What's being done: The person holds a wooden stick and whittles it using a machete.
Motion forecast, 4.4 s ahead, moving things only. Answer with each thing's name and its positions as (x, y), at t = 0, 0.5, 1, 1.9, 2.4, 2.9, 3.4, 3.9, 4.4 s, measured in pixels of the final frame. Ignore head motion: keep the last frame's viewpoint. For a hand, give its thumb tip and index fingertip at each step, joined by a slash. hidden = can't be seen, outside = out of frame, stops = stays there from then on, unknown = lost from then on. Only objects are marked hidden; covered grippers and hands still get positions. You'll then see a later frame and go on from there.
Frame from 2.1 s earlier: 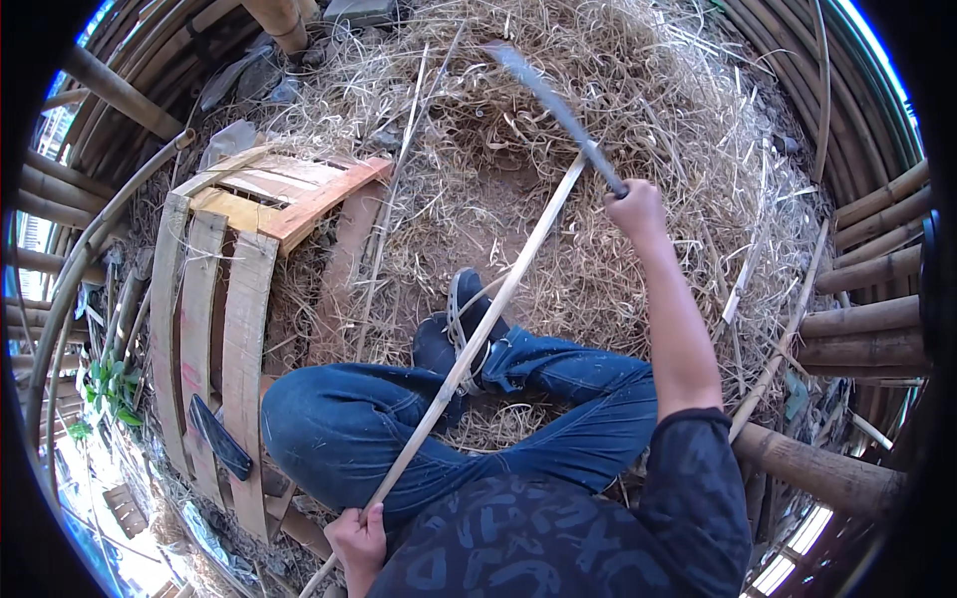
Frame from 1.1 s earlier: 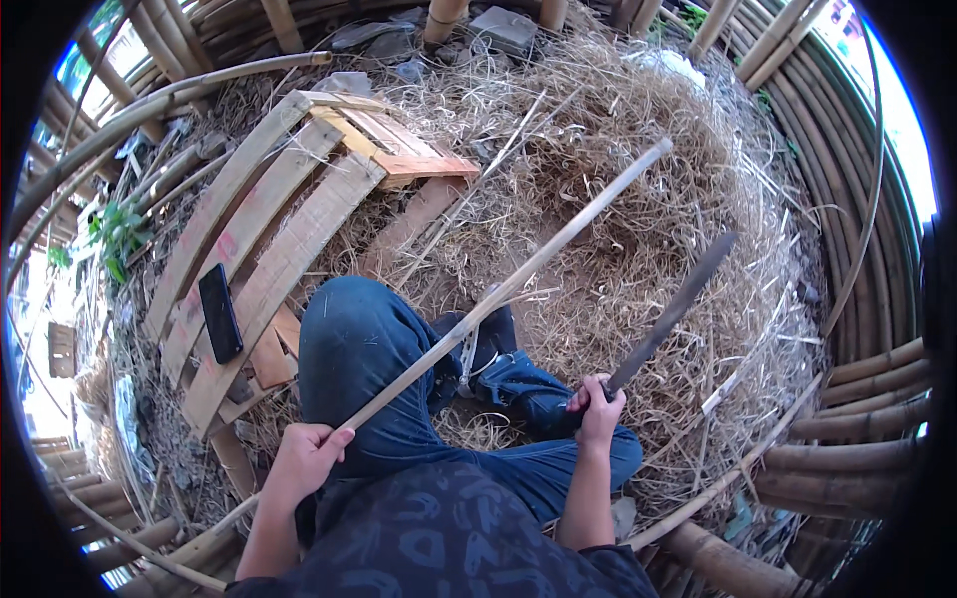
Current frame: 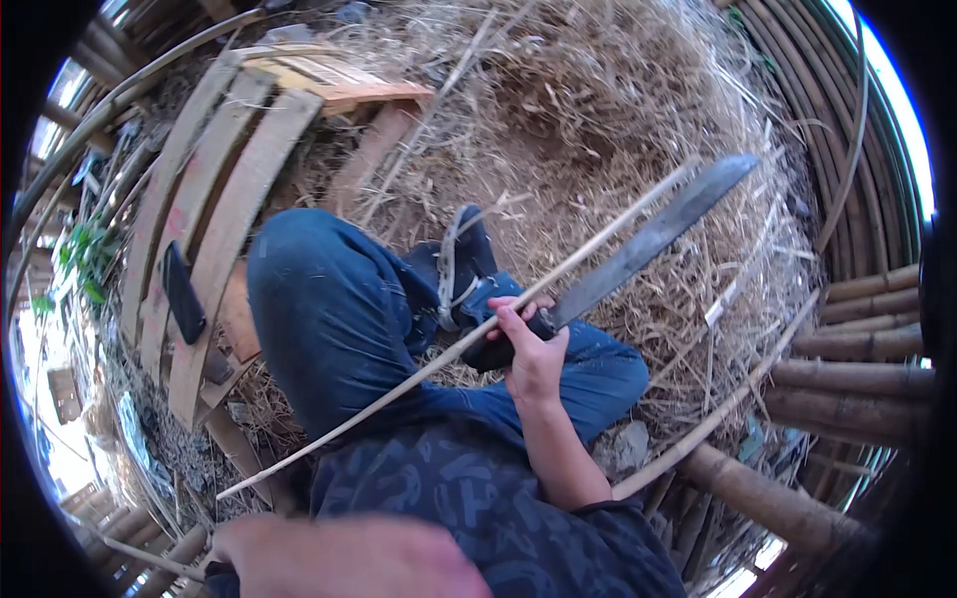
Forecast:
long bamboo stick: (467, 342) (505, 383) (505, 385) (515, 270) (453, 210) (446, 219) (425, 213) (411, 206) (417, 215)
machete with black handle: (613, 272) (647, 347) (653, 350) (644, 268) (606, 202) (374, 232) (345, 233) (347, 225) (355, 217)
left hand: (399, 596)/(411, 504) outside/(569, 558) outside/(548, 575) (288, 409)/(286, 422) (295, 392)/(289, 415) (301, 400)/(300, 428) (299, 400)/(305, 437) (302, 402)/(315, 437) (304, 405)/(317, 438)
right hand: (505, 307)/(526, 313) (555, 345)/(571, 354) (558, 335)/(570, 345) (529, 283)/(542, 295) (496, 282)/(509, 289) (464, 282)/(484, 273) (439, 271)/(461, 258) (439, 254)/(457, 236) (451, 236)/(468, 222)

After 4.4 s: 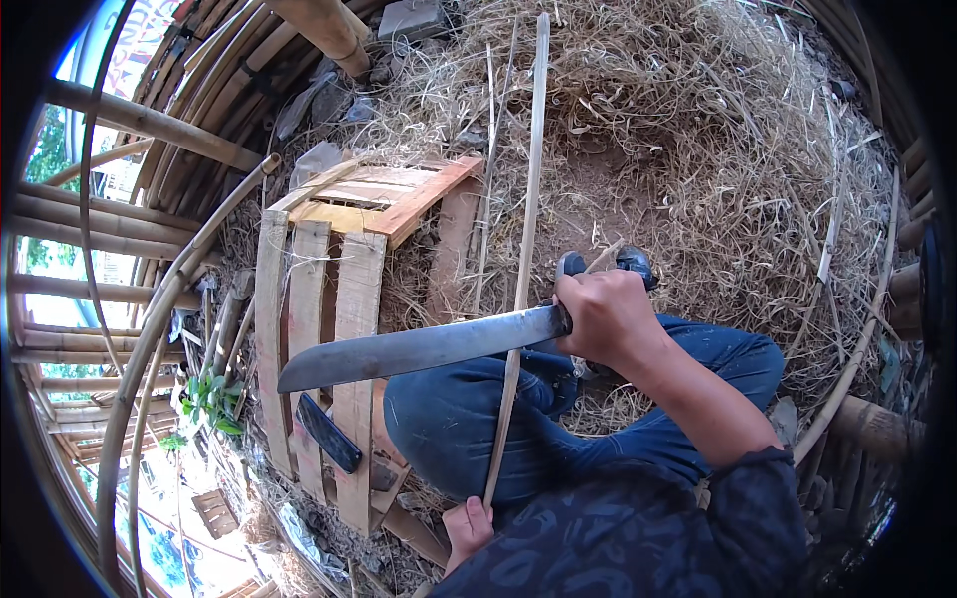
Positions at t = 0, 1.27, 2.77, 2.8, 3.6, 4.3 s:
long bamboo stick: (522, 292) (511, 276) (503, 277) (502, 277) (515, 277) (512, 267)
machete with black handle: (467, 339) (488, 148) (506, 58) (508, 59) (515, 26) (644, 19)
left hand: (471, 497)/(489, 519) (468, 495)/(486, 516) (467, 490)/(455, 485) (466, 490)/(454, 484) (484, 493)/(476, 485) (482, 487)/(471, 477)
right hand: (562, 323)/(573, 304) (585, 168)/(594, 160) (598, 91)/(604, 93) (594, 90)/(602, 91) (608, 79)/(613, 76) (673, 88)/(680, 94)

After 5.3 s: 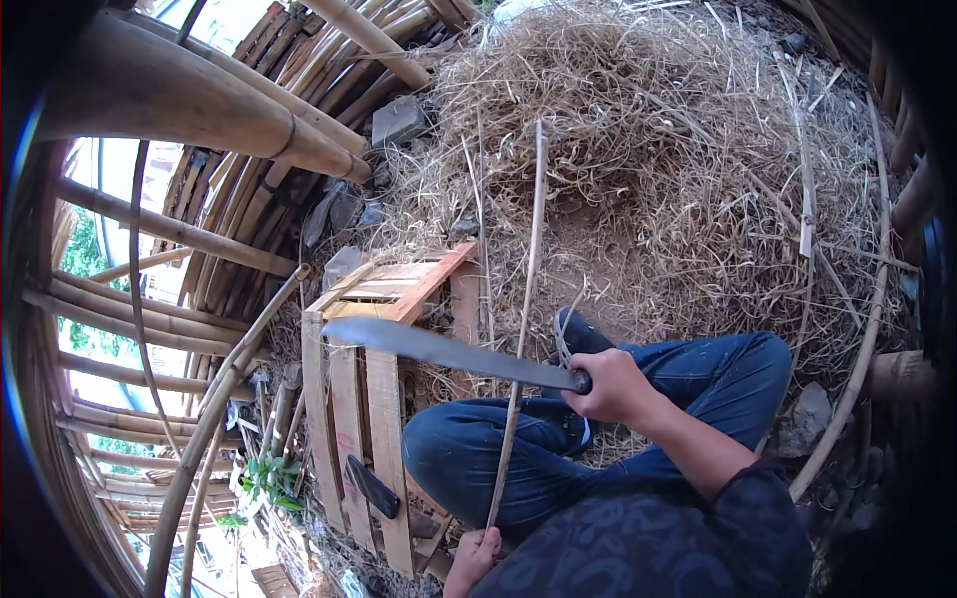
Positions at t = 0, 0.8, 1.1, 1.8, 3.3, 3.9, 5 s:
long bamboo stick: (522, 347) (529, 355) (529, 354) (538, 377) (544, 374) (547, 362) (555, 359)
machete with black handle: (478, 360) (476, 389) (476, 391) (505, 287) (517, 238) (508, 248) (533, 242)
left hand: (494, 527)/(494, 551) (509, 525)/(515, 546) (511, 525)/(515, 546) (515, 524)/(509, 547) (516, 527)/(511, 547) (518, 528)/(509, 551) (513, 521)/(507, 546)
right hand: (566, 387)/(576, 376) (553, 396)/(563, 380) (553, 393)/(563, 380) (576, 299)/(583, 293) (581, 261)/(592, 255) (578, 257)/(586, 251) (604, 237)/(608, 232)

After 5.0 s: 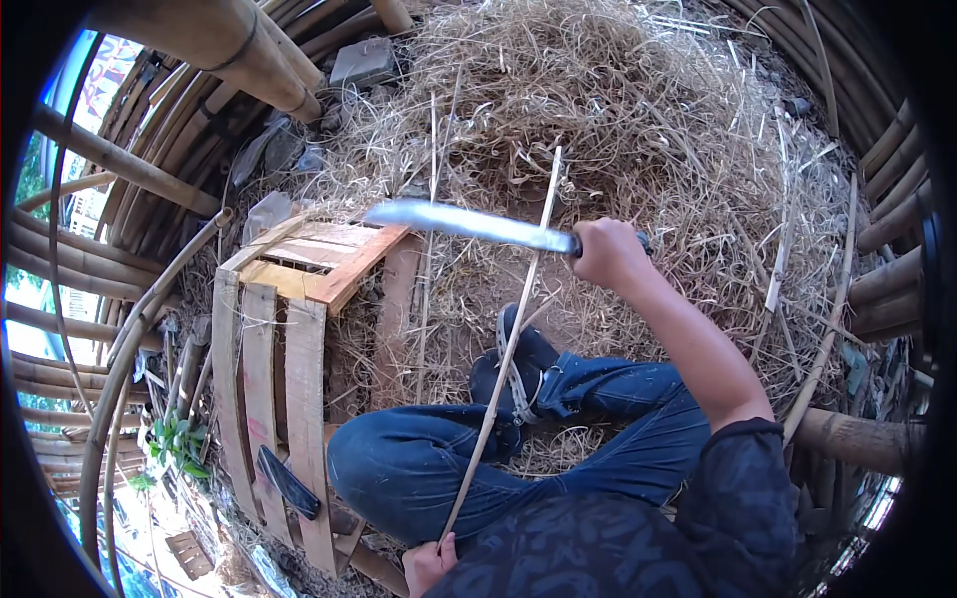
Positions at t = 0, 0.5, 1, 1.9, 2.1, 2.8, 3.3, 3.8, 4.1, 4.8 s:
long bamboo stick: (505, 362) (501, 343) (519, 400) (575, 446) (576, 447) (580, 452) (575, 458) (573, 465) (572, 462) (567, 456)
machete with black handle: (505, 230) (605, 222) (666, 273) (709, 244) (719, 250) (708, 269) (701, 292) (688, 309) (703, 302) (675, 315)
left hand: (451, 533)/(443, 556) (451, 533)/(447, 552) (453, 536)/(446, 556) (448, 551)/(429, 561) stops
right hand: (587, 244)/(591, 239) (630, 285)/(638, 286) (633, 343)/(638, 346) (719, 331)/(716, 327) (727, 322)/(719, 326) (709, 353)/(704, 362) (709, 352)/(706, 363) (709, 367)/(705, 376) (712, 364)/(709, 374) (696, 375)/(694, 384)

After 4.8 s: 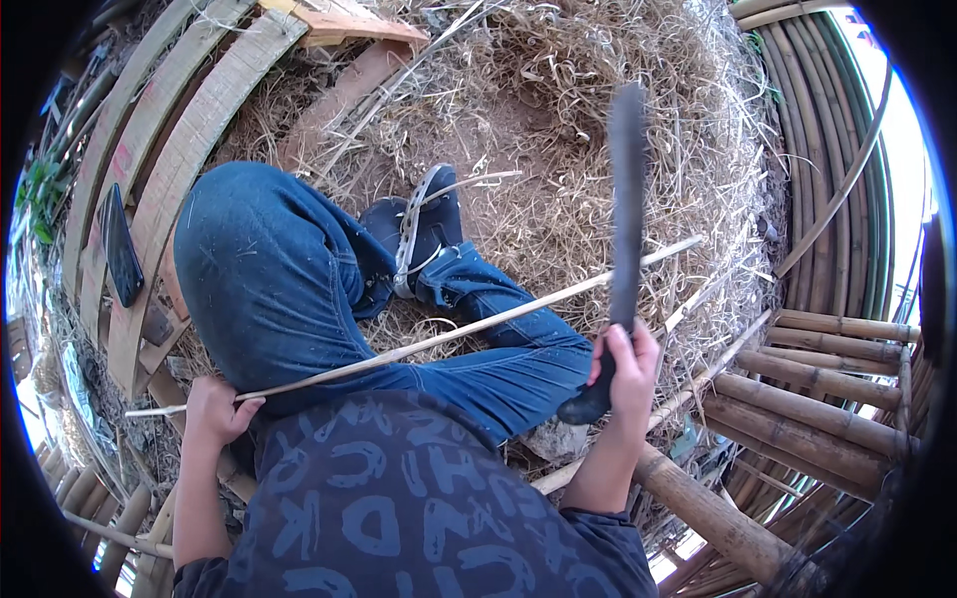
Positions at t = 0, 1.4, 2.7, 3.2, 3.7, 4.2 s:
long bamboo stick: (423, 345) (424, 345) (432, 339) (431, 327) (427, 318) (425, 330)
machete with black handle: (627, 257) (655, 271) (672, 266) (632, 262) (612, 260) (623, 258)
right hand: (617, 322)/(609, 331) (639, 326)/(631, 333) (634, 319)/(632, 316) (608, 316)/(610, 309) (587, 316)/(592, 308) (598, 307)/(601, 300)

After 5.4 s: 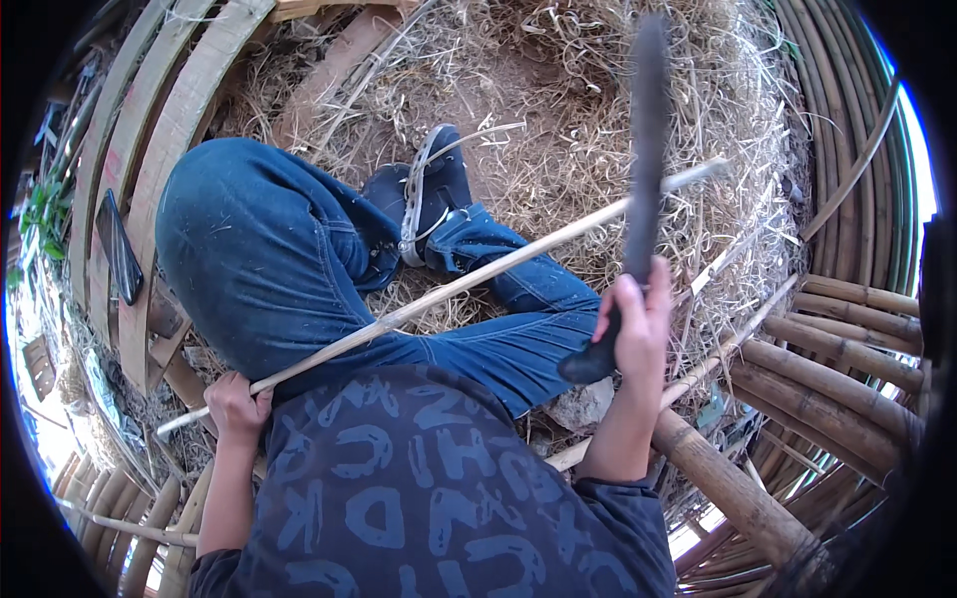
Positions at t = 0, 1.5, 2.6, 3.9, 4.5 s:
machete with black handle: (643, 209) (615, 218) (571, 213) (594, 208) (516, 223)
right hand: (621, 279)/(622, 262) (591, 281)/(593, 270) (569, 296)/(572, 279) (577, 290)/(580, 276) (525, 315)/(533, 300)

